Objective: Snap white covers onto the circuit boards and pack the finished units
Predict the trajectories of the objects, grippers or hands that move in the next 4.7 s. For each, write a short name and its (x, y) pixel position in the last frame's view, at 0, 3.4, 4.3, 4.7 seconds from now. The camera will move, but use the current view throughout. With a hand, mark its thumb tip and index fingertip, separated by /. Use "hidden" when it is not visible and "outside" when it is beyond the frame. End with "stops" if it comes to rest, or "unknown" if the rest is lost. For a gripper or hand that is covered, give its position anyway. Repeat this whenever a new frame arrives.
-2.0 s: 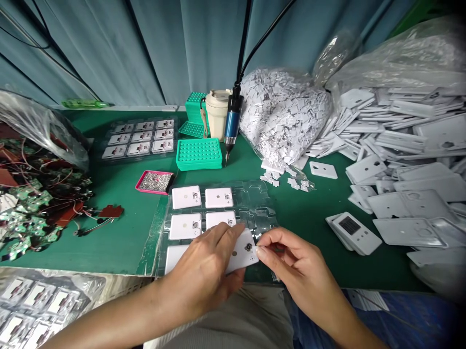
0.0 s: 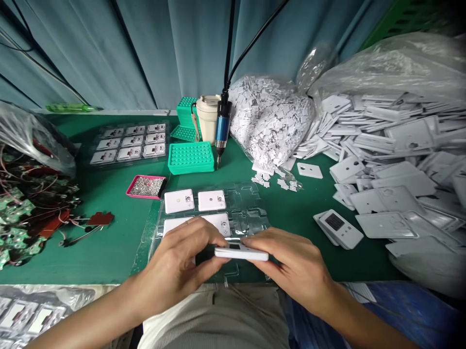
white plastic display unit: (241, 253) (339, 220) stops
left hand: (222, 258)/(230, 250) (201, 157)/(203, 160) (213, 233)/(218, 235) (222, 235)/(225, 231)
right hand: (251, 256)/(242, 248) (282, 216)/(277, 214) (280, 217)/(274, 213) (282, 221)/(278, 216)

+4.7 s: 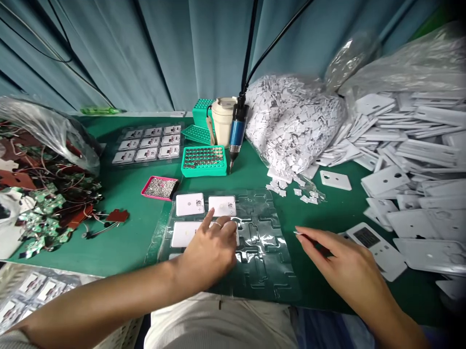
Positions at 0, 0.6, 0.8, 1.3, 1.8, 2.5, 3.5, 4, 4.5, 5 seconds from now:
white plastic display unit: (233, 235) (228, 233) (236, 240) (242, 250) (235, 253) (248, 253) (371, 237) stops
small white battery cover: (298, 233) (271, 240) (256, 241) (249, 252) hidden hidden hidden hidden hidden hidden
small white battery cover: hidden hidden hidden hidden hidden hidden hidden (283, 192) (292, 211) (276, 213)
left hand: (231, 244)/(234, 240) (222, 243)/(232, 224) (224, 249)/(243, 218) (231, 260)/(252, 229) (232, 263)/(247, 235) (234, 263)/(239, 258) (212, 161)/(213, 165) (222, 185)/(221, 188) (227, 214)/(229, 215) (222, 219)/(228, 200)
right hand: (299, 237)/(295, 230) (273, 240)/(275, 241) (260, 240)/(261, 245) (246, 252)/(253, 238) (247, 257)/(251, 268) (263, 263)/(259, 260) (310, 221)/(312, 216) (285, 194)/(287, 197) (292, 211)/(300, 216) (275, 215)/(277, 219)

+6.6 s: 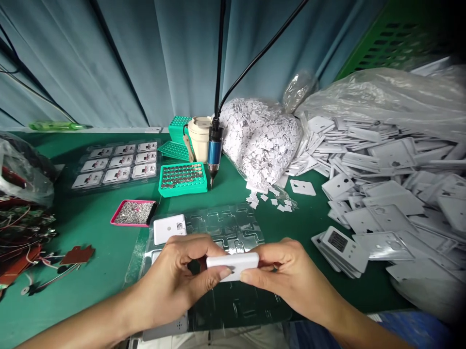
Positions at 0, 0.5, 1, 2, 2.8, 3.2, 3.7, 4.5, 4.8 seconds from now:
white plastic display unit: (232, 266) (301, 248) (340, 255) stops
white plastic display unit: (167, 326) (167, 326) (167, 326) (167, 326) (162, 328) (152, 327) (155, 329) (173, 315) (169, 329)
small white battery cover: hidden hidden hidden (244, 228) (221, 300) (202, 317) (190, 305) hidden hidden
silver button battery: hidden hidden hidden hidden (178, 319) (173, 308) (178, 306) hidden hidden
left hand: (227, 264)/(231, 271) (229, 287)/(240, 243) (191, 178)/(190, 185) (173, 314)/(180, 319) (167, 328)/(173, 298) (172, 317)/(155, 328) (175, 312)/(165, 329) (185, 320)/(176, 317) (171, 334)/(181, 332)
right hand: (240, 273)/(247, 282) (308, 271)/(305, 253) (288, 228)/(284, 220) (249, 231)/(250, 225) (222, 305)/(223, 304) (202, 319)/(207, 326) (190, 304)/(193, 305) (193, 307)/(191, 324) (190, 325)/(193, 339)

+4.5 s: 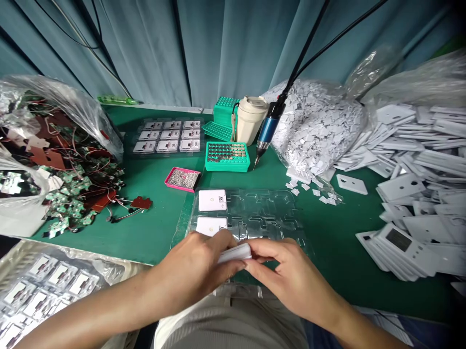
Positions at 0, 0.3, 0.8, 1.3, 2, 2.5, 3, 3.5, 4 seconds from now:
white plastic display unit: (233, 254) (234, 260) (249, 265) (253, 277) (264, 234) (255, 246) (278, 280) (262, 285) (247, 292)
left hand: (239, 263)/(229, 260) (232, 266)/(237, 269) (246, 273)/(249, 273) (250, 283)/(255, 283) (258, 258)/(274, 246) (258, 246)/(261, 247) (262, 285)/(300, 273) (254, 297)/(254, 280) (232, 294)/(232, 275)
right hand: (245, 256)/(241, 268) (247, 266)/(245, 279) (262, 269)/(266, 279) (265, 277)/(282, 291) (276, 255)/(258, 218) (277, 239)/(264, 235) (287, 287)/(284, 284) (275, 289)/(276, 294) (257, 289)/(268, 303)

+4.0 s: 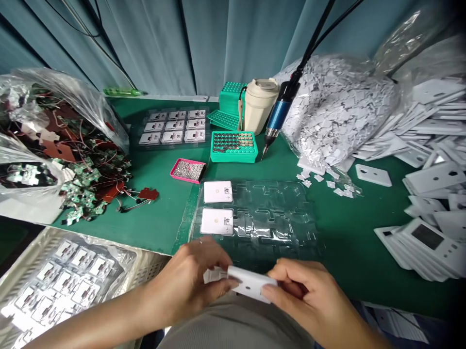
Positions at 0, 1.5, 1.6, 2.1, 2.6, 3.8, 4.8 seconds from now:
white plastic display unit: (252, 284) (220, 247) (220, 249) (222, 248) (222, 248) (222, 248) (244, 252)
small white battery cover: hidden hidden hidden (272, 283) (286, 257) hidden (260, 249)
silver button battery: hidden (281, 225) (276, 237) (240, 284) hidden hidden (253, 248)
left hand: (236, 285)/(237, 267) (221, 255)/(228, 239) (226, 258)/(234, 242) (238, 282)/(239, 291) (223, 253)/(227, 262) (227, 260)/(235, 253) (234, 264)/(255, 229)
right hand: (262, 281)/(273, 296) (280, 225)/(271, 215) (275, 238)/(264, 230) (242, 279)/(240, 288) (258, 250)/(255, 256) (283, 243)/(267, 252) (264, 245)/(265, 250)

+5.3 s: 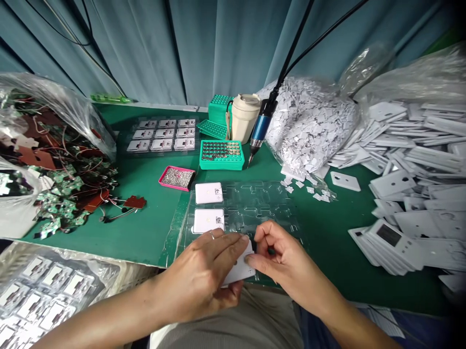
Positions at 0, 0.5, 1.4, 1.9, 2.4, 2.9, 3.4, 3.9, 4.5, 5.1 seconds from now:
white plastic display unit: (237, 262) (243, 258) (350, 230) (373, 233) (394, 236) stops
small white battery cover: hidden hidden hidden hidden (308, 199) (304, 219) (305, 220) (312, 216) hidden hidden
left hand: (234, 273)/(251, 241) (235, 268)/(241, 230) (242, 259)/(257, 225) (234, 221)/(244, 206) (220, 155)/(221, 158) (227, 160)/(224, 164) (215, 227)/(221, 226) (213, 230)/(215, 219) (217, 224)/(236, 208) (210, 225)/(222, 204)
right hand: (248, 255)/(254, 244) (253, 259)/(249, 265) (346, 250)/(354, 238) (345, 209)/(334, 201) (311, 200)/(308, 199) (300, 221)/(303, 220) (299, 221)/(302, 221) (302, 219)/(301, 216) (226, 218)/(226, 224) (220, 212)/(227, 223)

